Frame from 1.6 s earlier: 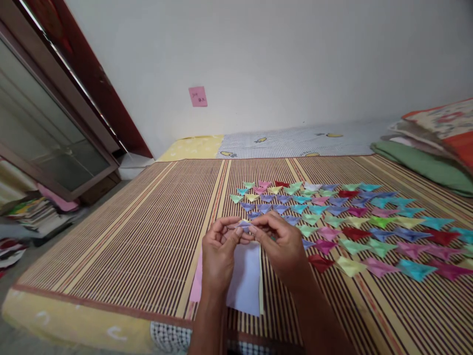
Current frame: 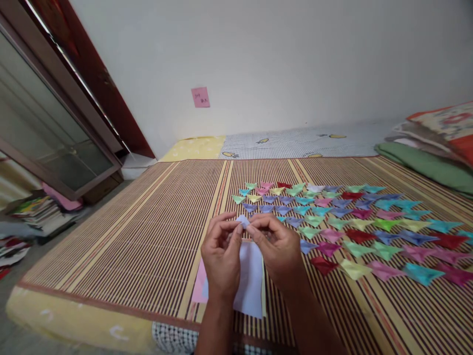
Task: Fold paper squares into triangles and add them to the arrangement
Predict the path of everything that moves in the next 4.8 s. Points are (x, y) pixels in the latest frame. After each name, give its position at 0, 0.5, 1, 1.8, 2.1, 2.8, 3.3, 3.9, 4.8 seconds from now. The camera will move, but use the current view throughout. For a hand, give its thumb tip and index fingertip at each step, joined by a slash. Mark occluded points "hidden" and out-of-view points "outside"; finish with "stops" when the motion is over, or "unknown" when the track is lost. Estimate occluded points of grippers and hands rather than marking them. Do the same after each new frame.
small folded lavender paper: (243, 222) (245, 223) (244, 225) (242, 225) (243, 226) (246, 230) outside hidden hidden
left hand: (242, 226)/(243, 226) (244, 228)/(239, 227) (243, 226)/(236, 227) (241, 225)/(241, 233) (246, 226)/(244, 235) (248, 228)/(251, 239) outside unknown
right hand: (250, 225)/(250, 231) (251, 227)/(252, 234) (250, 226)/(252, 225) (254, 221)/(251, 234) (247, 226)/(249, 237) (250, 233)/(255, 249) outside unknown

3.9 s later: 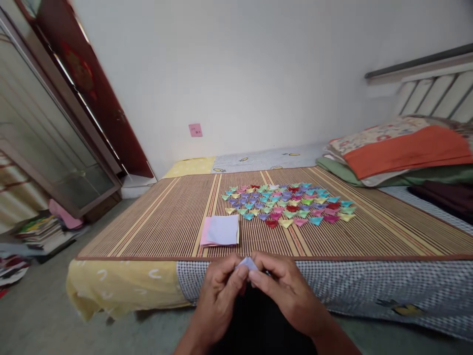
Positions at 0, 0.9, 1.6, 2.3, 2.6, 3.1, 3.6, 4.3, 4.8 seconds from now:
small folded lavender paper: (248, 264) (248, 275) (250, 278) (246, 272) (247, 270) (251, 270) (251, 274) (248, 275) (246, 272)
left hand: (246, 265)/(243, 291) (251, 272)/(248, 276) (251, 268)/(253, 281) (242, 267)/(246, 269) (243, 269)/(250, 269) (243, 269)/(248, 269) (247, 268)/(254, 278) (242, 265)/(251, 273) (241, 265)/(245, 268)
right hand: (248, 270)/(261, 290) (257, 267)/(255, 272) (253, 264)/(251, 276) (261, 258)/(260, 270) (257, 265)/(254, 269) (261, 262)/(257, 268) (257, 264)/(252, 272) (257, 267)/(255, 277) (258, 263)/(256, 276)

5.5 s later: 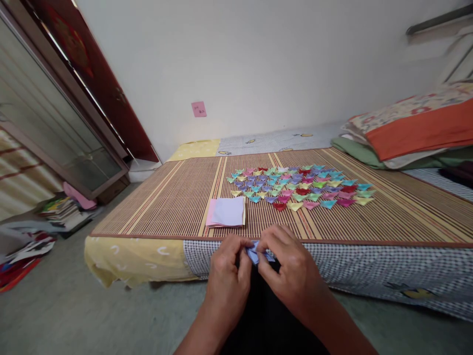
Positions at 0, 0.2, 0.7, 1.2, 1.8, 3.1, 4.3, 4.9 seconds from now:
small folded lavender paper: (253, 253) (256, 257) (256, 251) (257, 250) (259, 248) (182, 215) (247, 193) (242, 186)
lavender paper squares: (228, 211) (228, 211) (228, 211) (228, 211) (228, 211) (172, 211) (237, 198) (237, 198)
left hand: (244, 248)/(256, 251) (250, 252)/(260, 253) (252, 250)/(261, 256) (251, 251)/(262, 255) (249, 248)/(259, 252) (174, 204)/(176, 204) (247, 189)/(250, 192) (239, 185)/(242, 186)
right hand: (265, 248)/(263, 260) (265, 247)/(264, 259) (266, 249)/(260, 251) (264, 246)/(265, 253) (268, 243)/(261, 249) (239, 214)/(235, 214) (250, 201)/(249, 203) (243, 184)/(245, 184)

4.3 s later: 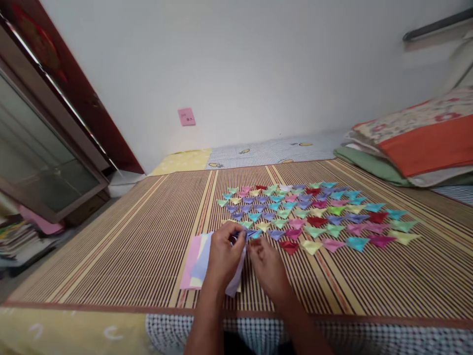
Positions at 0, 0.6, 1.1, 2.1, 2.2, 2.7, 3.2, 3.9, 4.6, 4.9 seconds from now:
small folded lavender paper: (243, 237) (236, 221) (235, 221) (233, 224) (232, 223) (232, 223) (232, 224) (230, 226) (235, 228) (235, 229)
left hand: (244, 230)/(249, 235) (232, 221)/(235, 221) (231, 220)/(234, 221) (230, 222)/(232, 222) (228, 222)/(230, 223) (229, 223)/(233, 224) (232, 223)/(233, 223) (224, 225)/(229, 226) (228, 229)/(234, 229) (229, 229)/(234, 229)
right hand: (249, 244)/(247, 245) (237, 219)/(240, 218) (238, 220)/(235, 215) (231, 225)/(231, 219) (230, 226)/(230, 219) (235, 224)/(232, 221) (232, 225)/(232, 219) (234, 222)/(233, 225) (241, 221)/(240, 226) (240, 226)/(240, 227)

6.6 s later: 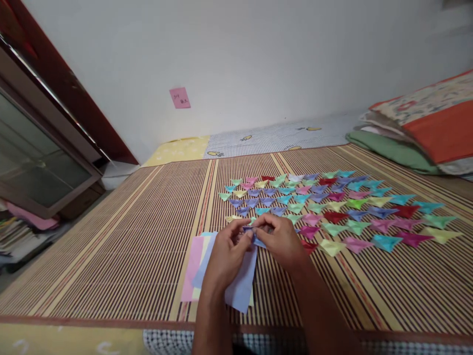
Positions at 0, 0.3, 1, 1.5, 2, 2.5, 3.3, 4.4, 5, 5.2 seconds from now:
small folded lavender paper: (253, 236) (253, 237) (252, 240) (251, 235) (251, 235) (251, 235) (244, 231) (248, 239) stops
left hand: (254, 230)/(255, 222) (251, 229)/(253, 232) (252, 230)/(250, 229) (246, 224)/(245, 228) (246, 226)/(242, 229) (247, 228)/(244, 231) (239, 224)/(235, 226) (248, 229)/(243, 228) (248, 239)/(254, 237) (248, 243)/(253, 244)
right hand: (256, 229)/(254, 231) (256, 230)/(254, 231) (252, 232)/(252, 235) (254, 229)/(253, 229) (255, 228)/(255, 229) (253, 223)/(252, 226) (255, 228)/(250, 230) (254, 234)/(252, 239) (255, 234)/(258, 240) (254, 234)/(256, 241)

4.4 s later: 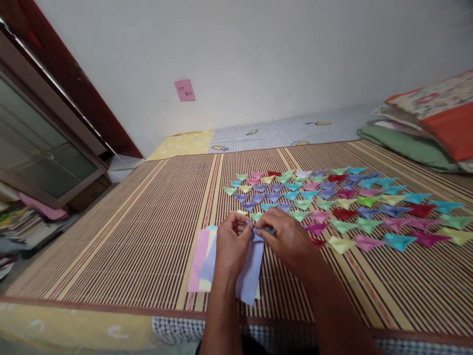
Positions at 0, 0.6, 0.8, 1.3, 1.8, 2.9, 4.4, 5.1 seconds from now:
small folded lavender paper: (255, 234) (257, 235) (257, 236) (250, 214) (257, 213) (256, 212) (249, 211) (249, 213)
left hand: (255, 224)/(250, 222) (255, 234)/(262, 232) (255, 237)/(260, 238) (245, 220)/(250, 223) (249, 220)/(255, 220) (248, 219)/(255, 220) stops
right hand: (261, 229)/(259, 234) (262, 228)/(265, 235) (261, 229)/(263, 236) (253, 219)/(253, 206) (256, 216)/(251, 208) (254, 216)/(252, 216) (252, 215)/(250, 218) (256, 216)/(249, 221)

